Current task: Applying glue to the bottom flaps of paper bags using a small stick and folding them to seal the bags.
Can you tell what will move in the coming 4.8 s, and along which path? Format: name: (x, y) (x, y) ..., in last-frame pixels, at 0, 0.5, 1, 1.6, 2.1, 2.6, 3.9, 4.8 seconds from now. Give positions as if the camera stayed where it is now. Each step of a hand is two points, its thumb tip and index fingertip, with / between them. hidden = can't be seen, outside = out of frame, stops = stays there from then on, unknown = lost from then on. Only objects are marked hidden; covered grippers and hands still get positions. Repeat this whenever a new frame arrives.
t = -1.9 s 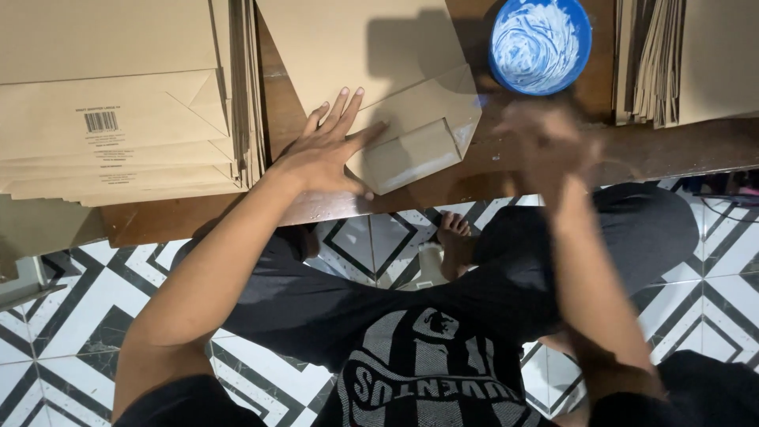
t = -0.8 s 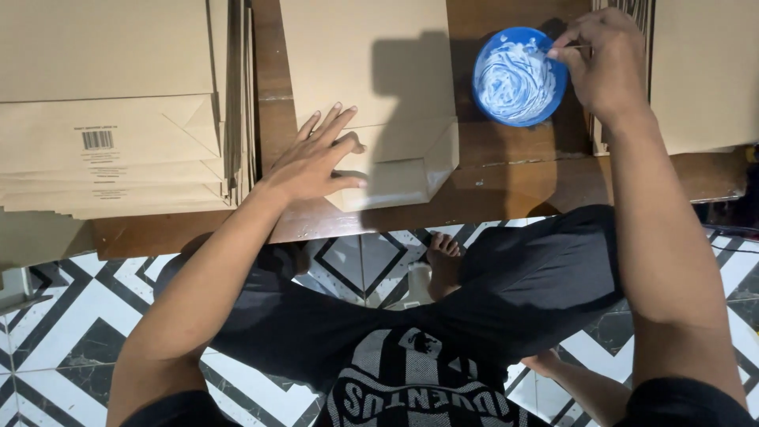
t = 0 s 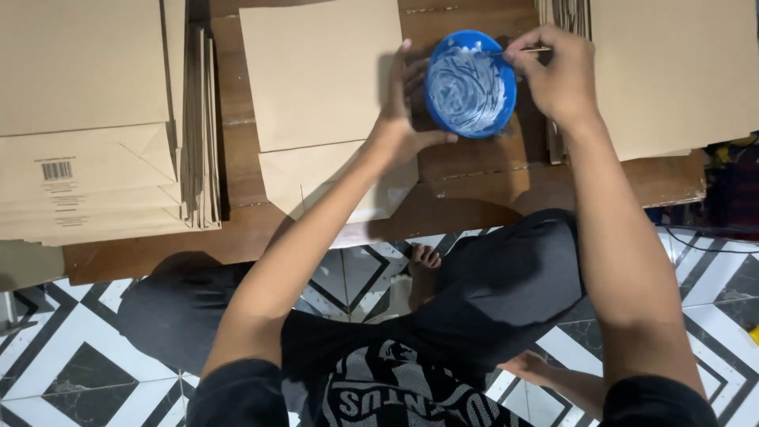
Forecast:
blue plastic glue bowl: (471, 84) (414, 120) (410, 127) (413, 131) (411, 142) (418, 140) (472, 102) (472, 114)
small blue-tipped glue stick: (517, 51) (475, 83) (448, 94) (445, 99) (438, 107) (431, 116) (471, 166) (414, 211)
brown paper bag with open bottom flaps: (328, 109) (328, 109) (328, 109) (328, 109) (328, 109) (328, 109) (328, 109) (329, 125)
left hand: (455, 144)/(405, 47) (398, 194)/(359, 81) (398, 201)/(354, 87) (402, 204)/(355, 92) (402, 212)/(372, 90) (404, 205)/(384, 90) (456, 148)/(444, 61) (338, 221)/(345, 183)
right hand: (512, 56)/(512, 53) (484, 86)/(481, 77) (457, 92)/(459, 93) (445, 96)/(444, 101) (438, 109)/(441, 113) (441, 128)/(430, 124) (486, 172)/(491, 181) (417, 215)/(418, 212)

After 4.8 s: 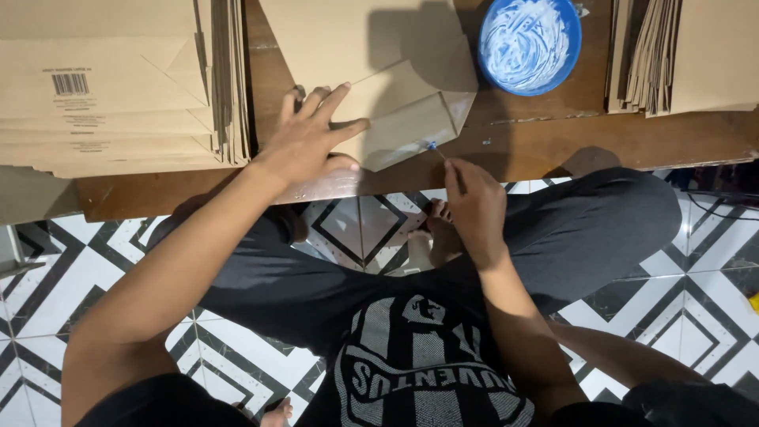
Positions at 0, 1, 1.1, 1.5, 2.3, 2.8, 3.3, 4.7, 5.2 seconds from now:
small blue-tipped glue stick: (445, 159) (381, 183) (383, 182) (445, 162) (404, 173) (392, 183) (424, 167) (389, 181) (426, 163)
right hand: (448, 163)/(448, 161) (389, 195)/(386, 185) (392, 193)/(390, 179) (447, 175)/(449, 164) (411, 181)/(409, 172) (397, 196)/(394, 186) (428, 177)/(427, 166) (393, 187)/(394, 186) (427, 163)/(427, 163)

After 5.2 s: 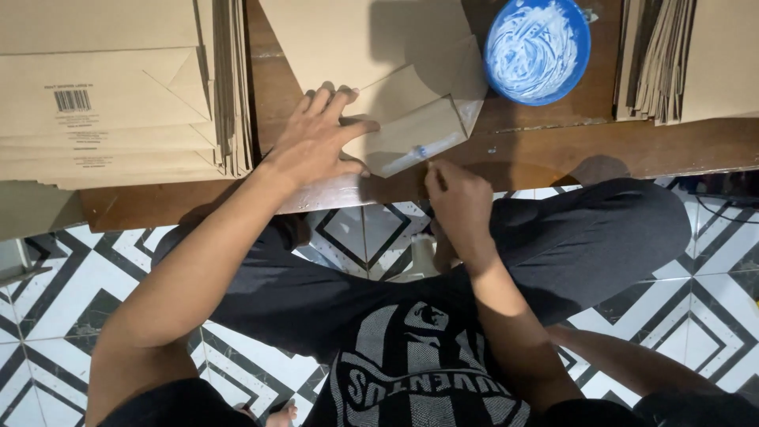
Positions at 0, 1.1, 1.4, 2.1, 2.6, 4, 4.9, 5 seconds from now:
blue plastic glue bowl: (536, 51) (518, 50) (523, 44) (525, 44) (527, 30) (536, 35) (542, 32) (544, 32)
small blue-tipped glue stick: (429, 166) (541, 26) (540, 31) (535, 35) (554, 23) hidden hidden hidden
brown paper bag with open bottom flaps: (371, 53) (343, 31) stops
left hand: (365, 170)/(372, 129) (489, 120)/outside (500, 113)/outside (494, 113)/outside (498, 96)/outside (482, 94)/outside (478, 58)/(535, 1) (483, 69)/outside
right hand: (431, 166)/(430, 166) (545, 34)/(547, 28) (528, 48)/(523, 44) (523, 44)/(521, 41) (555, 19)/(558, 30) (518, 58)/(518, 66) (538, 62)/(536, 54) (533, 63)/(526, 53)

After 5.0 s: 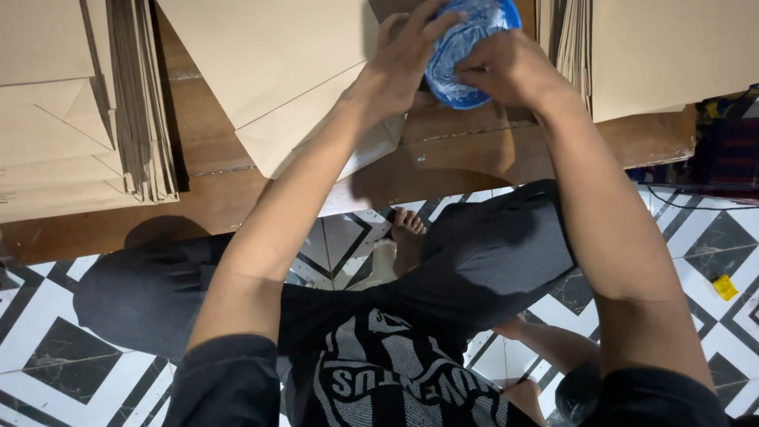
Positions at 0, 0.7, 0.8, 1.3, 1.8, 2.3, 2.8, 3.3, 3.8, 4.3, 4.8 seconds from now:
blue plastic glue bowl: (472, 50) (453, 37) stops
small blue-tipped glue stick: hidden (485, 66) (446, 91) (301, 182) (303, 181) (299, 180) (297, 185) (308, 187) (302, 182) (307, 175) (313, 177)
brown paper bag with open bottom flaps: (275, 56) (290, 79) (292, 77) (291, 80) (295, 84) (293, 84) (290, 82) (287, 84) (287, 79) stops
left hand: (424, 84)/(457, 20) (335, 115)/(339, 88) (287, 143)/(298, 119) (271, 156)/(280, 130) (274, 162)/(283, 132) (270, 163)/(281, 133) (270, 161)/(280, 133) (271, 160)/(278, 133) (272, 163)/(282, 133) (274, 164)/(280, 137) (274, 163)/(281, 139)
right hand: (468, 77)/(461, 68) (489, 64)/(492, 61) (457, 93)/(487, 117) (314, 187)/(307, 183) (308, 182)/(303, 177) (306, 183)/(306, 177) (312, 186)/(307, 185) (318, 187)/(316, 186) (313, 184)/(312, 180) (312, 177)/(317, 172) (323, 182)/(326, 177)

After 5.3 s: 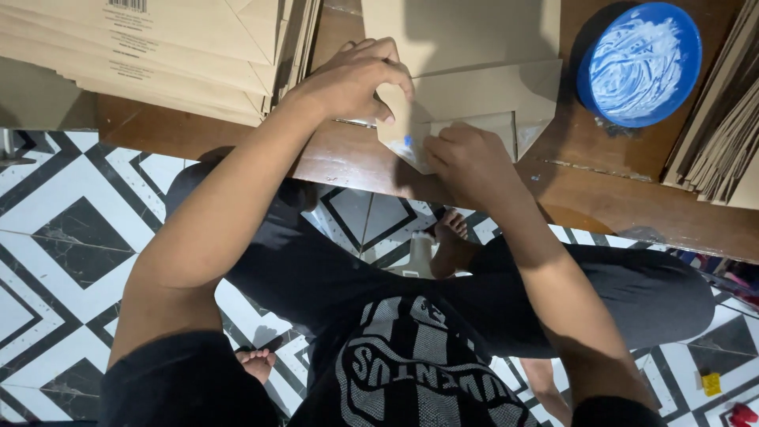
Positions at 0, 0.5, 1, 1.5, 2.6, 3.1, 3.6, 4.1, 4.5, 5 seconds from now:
small blue-tipped glue stick: (422, 147) (409, 152) (412, 156) (431, 173) (430, 173) (428, 159) (598, 101) hidden hidden hidden
brown paper bag with open bottom flaps: (463, 40) (463, 41) (463, 41) (465, 45) (463, 45) (462, 41) (464, 34) (471, 23) (471, 33) (469, 40)
left hand: (385, 123)/(405, 101) (385, 122)/(406, 101) (386, 122)/(406, 100) (384, 121)/(406, 101) (383, 120)/(408, 101) (384, 120)/(406, 100) (371, 81)/(406, 76) (370, 141)/(410, 71) (371, 146)/(402, 79) (388, 154)/(405, 82)
right hand: (431, 157)/(434, 151) (414, 156)/(418, 151) (417, 162)/(423, 157) (437, 177)/(443, 179) (436, 178)/(442, 183) (427, 172)/(437, 171) (614, 91)/(613, 102) (661, 70)/(683, 45) (507, 170)/(526, 88) (522, 157)/(550, 103)

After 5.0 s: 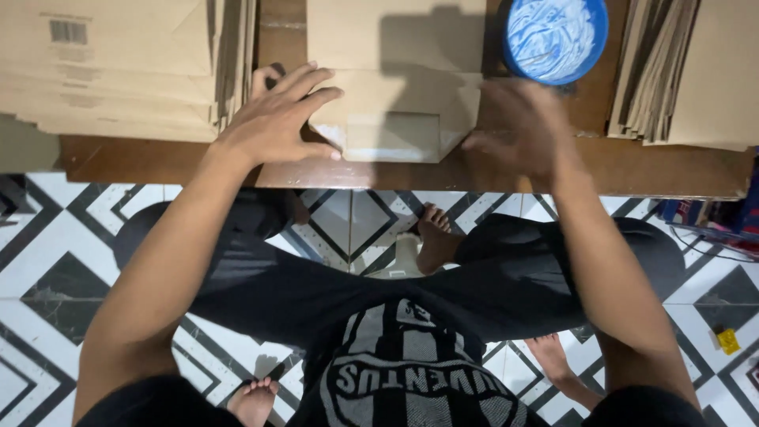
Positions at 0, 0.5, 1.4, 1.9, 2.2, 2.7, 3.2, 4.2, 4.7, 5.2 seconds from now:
small blue-tipped glue stick: hidden (546, 89) (558, 43) (555, 59) (562, 101) (453, 152) (447, 160) (459, 158) (463, 156) (479, 146)
brown paper bag with open bottom flaps: (395, 42) (388, 49) (388, 49) (388, 49) (388, 49) (381, 57) (380, 61) stops
left hand: (334, 166)/(338, 93) (497, 133)/outside (519, 112)/outside (517, 108)/outside (455, 90)/(484, 38) (431, 113)/(431, 64) (430, 119)/(426, 72) (428, 114)/(426, 69) (430, 118)/(426, 71) (430, 123)/(428, 75)
right hand: (469, 146)/(483, 87) (544, 84)/(531, 71) (578, 40)/(572, 36) (576, 75)/(552, 55) (580, 97)/(576, 98) (465, 174)/(456, 164) (452, 173)/(438, 159) (469, 167)/(465, 151) (474, 165)/(469, 156) (486, 156)/(482, 147)

